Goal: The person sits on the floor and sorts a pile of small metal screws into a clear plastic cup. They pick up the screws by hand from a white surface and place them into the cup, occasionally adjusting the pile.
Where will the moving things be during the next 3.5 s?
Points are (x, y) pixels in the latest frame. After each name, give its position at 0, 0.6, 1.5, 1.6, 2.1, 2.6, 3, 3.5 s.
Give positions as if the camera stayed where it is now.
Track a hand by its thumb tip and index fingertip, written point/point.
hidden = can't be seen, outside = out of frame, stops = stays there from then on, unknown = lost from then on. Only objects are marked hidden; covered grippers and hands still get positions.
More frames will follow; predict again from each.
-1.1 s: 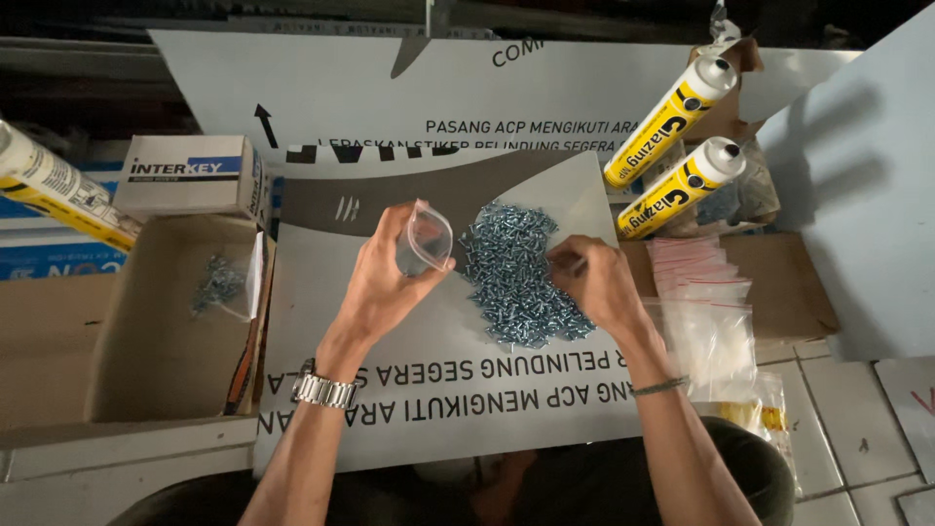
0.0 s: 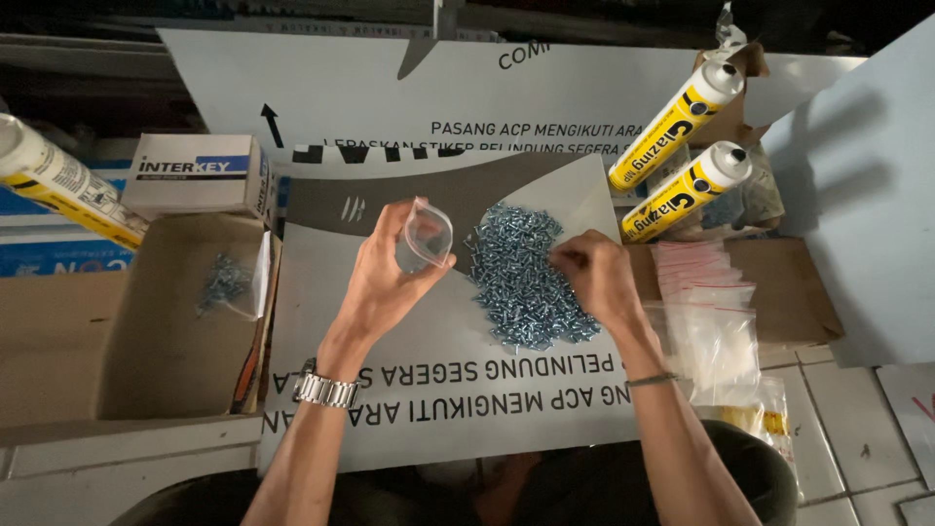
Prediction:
pinch of small metal screws: hidden hidden hidden hidden (535, 238) (472, 220) hidden hidden
right hand: (550, 262)/(551, 256) (446, 231)/(433, 213) (548, 266)/(548, 255) (557, 265)/(552, 255) (538, 247)/(537, 235) (480, 219)/(474, 209) (552, 256)/(532, 247) (543, 255)/(542, 246)

